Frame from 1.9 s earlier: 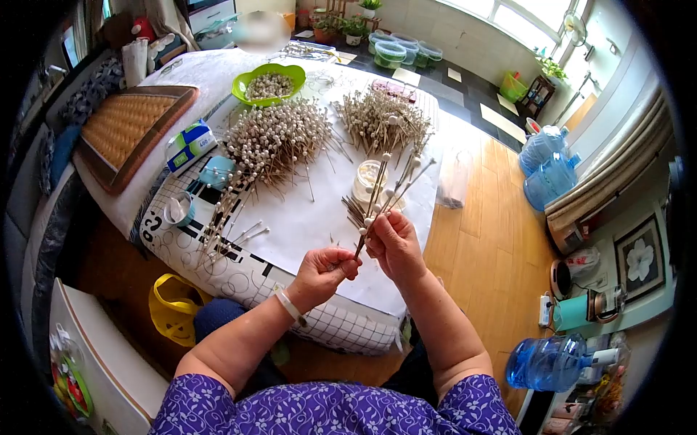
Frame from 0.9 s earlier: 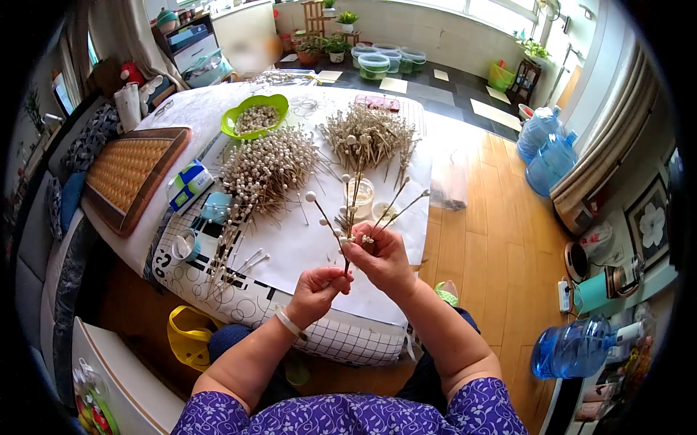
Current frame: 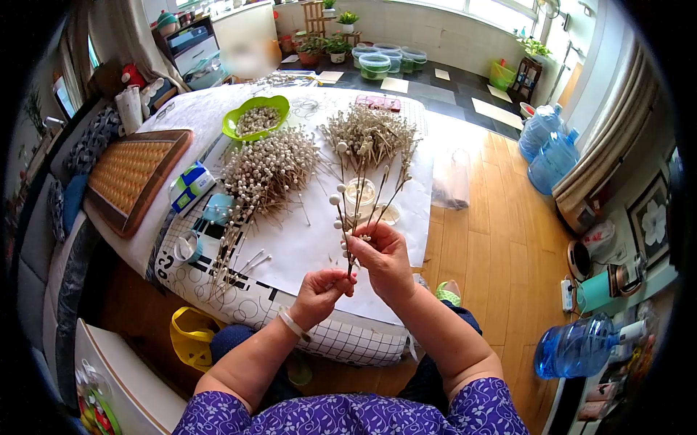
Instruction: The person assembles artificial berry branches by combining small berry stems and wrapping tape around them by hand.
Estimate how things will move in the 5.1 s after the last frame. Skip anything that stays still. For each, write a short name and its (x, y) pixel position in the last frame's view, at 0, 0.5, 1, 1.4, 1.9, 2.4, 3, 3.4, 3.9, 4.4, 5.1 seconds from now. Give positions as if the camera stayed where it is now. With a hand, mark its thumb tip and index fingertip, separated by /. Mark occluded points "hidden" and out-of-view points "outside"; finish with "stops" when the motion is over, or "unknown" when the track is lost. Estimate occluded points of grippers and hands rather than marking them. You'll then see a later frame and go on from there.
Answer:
assembled white berry branch: (356, 215) (357, 216) (367, 221) (366, 220) (366, 219) (360, 214) (357, 213) (370, 221) (370, 222) (369, 216) (357, 217)
right hand: (351, 239)/(356, 237) (359, 232)/(361, 231) (371, 219)/(366, 212) (375, 219)/(372, 221) (375, 218)/(375, 220) (364, 227)/(369, 227) (355, 231)/(353, 224) (364, 226)/(366, 218) (361, 226)/(365, 220) (365, 223)/(368, 222) (352, 228)/(357, 224)

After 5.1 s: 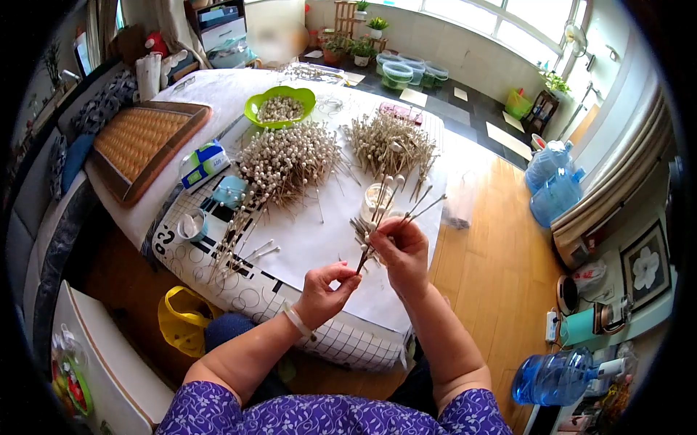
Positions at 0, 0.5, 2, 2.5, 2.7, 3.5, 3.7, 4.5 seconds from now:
assembled white berry branch: (382, 222) (379, 222) (357, 222) (376, 231) (363, 226) (358, 224) (361, 226) (342, 212)
left hand: (358, 279)/(357, 278) (357, 280)/(357, 278) (348, 268)/(350, 260) (342, 262)/(344, 257) (347, 265)/(349, 259) (347, 259)/(349, 256) (347, 260)/(349, 257) (338, 252)/(340, 249)
right hand: (379, 232)/(384, 229) (379, 231)/(384, 227) (354, 243)/(353, 250) (354, 240)/(351, 248) (356, 239)/(354, 245) (359, 239)/(359, 236) (358, 241)/(359, 237) (339, 267)/(342, 267)

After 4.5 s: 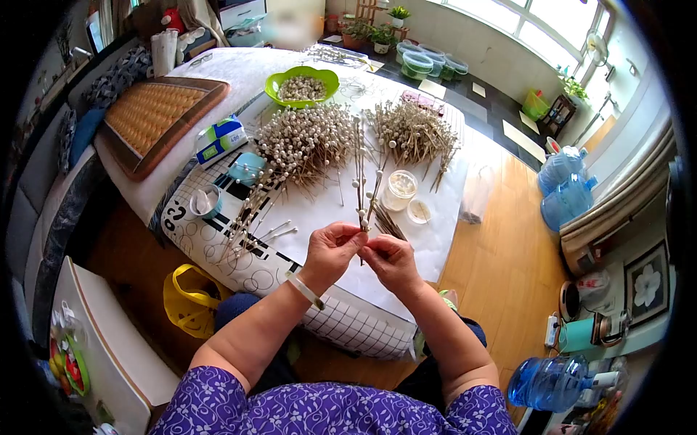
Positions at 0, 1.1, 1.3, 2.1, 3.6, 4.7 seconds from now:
assembled white berry branch: (365, 196) (400, 196) (438, 164) (443, 168) stops
small bunch of thin berry stems: (277, 232) (277, 232) (277, 232) (277, 232) (324, 254) (394, 222)
strip of tan floral tape: hidden (416, 281) (438, 254) hidden hidden hidden
left hand: (362, 236)/(364, 234) (374, 248)/(376, 239) (375, 255)/(378, 248) (366, 270)/(365, 265) (314, 234)/(315, 232) (380, 264)/(384, 268)
right hand: (361, 252)/(364, 252) (402, 236)/(403, 239) (436, 197)/(434, 202) (422, 254)/(420, 260) (355, 277)/(352, 275) (385, 256)/(383, 263)

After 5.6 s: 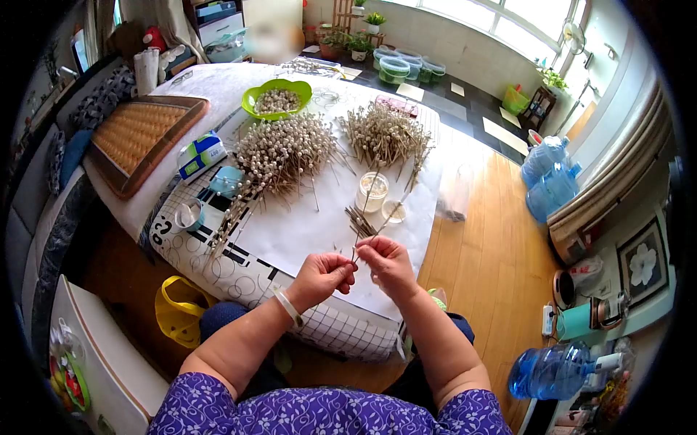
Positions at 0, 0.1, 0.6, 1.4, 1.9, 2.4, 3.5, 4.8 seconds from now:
small bunch of thin berry stems: (372, 219) (383, 233) (396, 250) (385, 238) (384, 235) (359, 212) (348, 213) (364, 210)
strip of tan floral tape: hidden (388, 278) (405, 272) (405, 276) (399, 272) hidden (353, 284) (371, 273)
left hand: (352, 267)/(356, 271) (353, 271)/(356, 276) (360, 289)/(361, 293) (353, 280)/(355, 283) (353, 281)/(356, 283) (329, 271)/(335, 272) (331, 252)/(336, 253) (349, 256)/(354, 258)
right hand: (365, 245)/(363, 246) (379, 235)/(372, 229) (409, 220)/(402, 220) (398, 229)/(389, 221) (398, 220)/(383, 229) (365, 209)/(351, 218) (343, 246)/(339, 247) (360, 246)/(358, 249)

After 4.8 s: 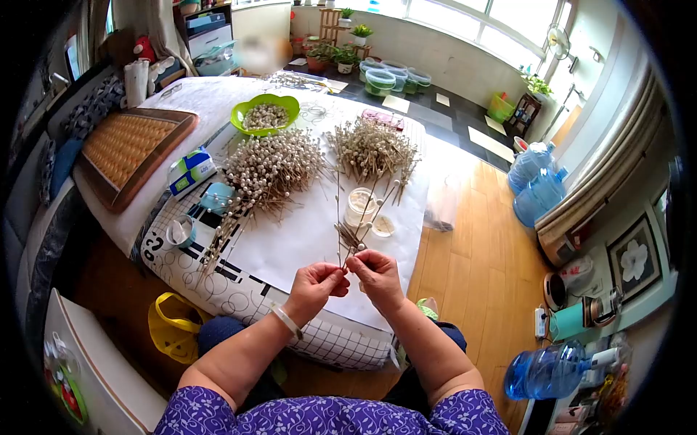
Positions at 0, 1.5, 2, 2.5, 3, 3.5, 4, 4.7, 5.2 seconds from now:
small bunch of thin berry stems: (354, 226) (362, 228) (338, 222) (328, 220) (322, 211) (312, 212) (312, 210) (316, 209) (335, 229)
left hand: (340, 271)/(346, 272) (340, 274)/(345, 275) (327, 262)/(331, 266) (325, 257)/(330, 261) (324, 252)/(328, 254) (319, 250)/(326, 250) (321, 251)/(326, 249) (321, 252)/(327, 251) (331, 264)/(335, 264)
right hand: (351, 261)/(349, 264) (343, 262)/(344, 267) (388, 230)/(394, 228) (350, 269)/(348, 269) (335, 269)/(334, 270) (327, 268)/(328, 270) (327, 272)/(329, 271) (327, 274)/(330, 274) (345, 262)/(346, 261)

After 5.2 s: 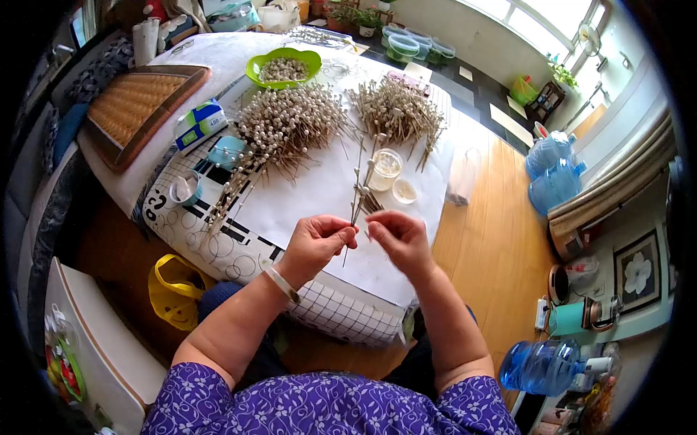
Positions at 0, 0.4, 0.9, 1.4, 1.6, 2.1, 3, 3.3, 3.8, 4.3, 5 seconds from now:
small bunch of thin berry stems: (360, 190) (395, 198) (404, 206) (403, 196) (400, 197) (398, 194) (377, 193) (382, 196) (397, 201) (397, 195) (397, 195)
strip of tan floral tape: hidden (392, 254) (388, 257) (387, 254) (385, 254) (378, 254) (389, 258) (385, 254) (391, 272) (388, 262) (364, 229)
left hand: (353, 230)/(357, 230) (365, 245)/(369, 248) (363, 249)/(366, 255) (365, 248)/(372, 247) (365, 245)/(371, 242) (360, 243)/(363, 246) (356, 233)/(360, 234) (366, 239)/(374, 239) (361, 242)/(364, 243) (361, 236)/(364, 237) (361, 240)/(363, 228)
right hand: (368, 229)/(370, 228) (379, 230)/(376, 232) (375, 240)/(373, 239) (374, 233)/(374, 234) (373, 228)/(373, 229) (370, 227)/(371, 232) (388, 236)/(381, 209) (386, 246)/(392, 200) (369, 247)/(370, 248) (373, 230)/(372, 233) (372, 233)/(370, 235)

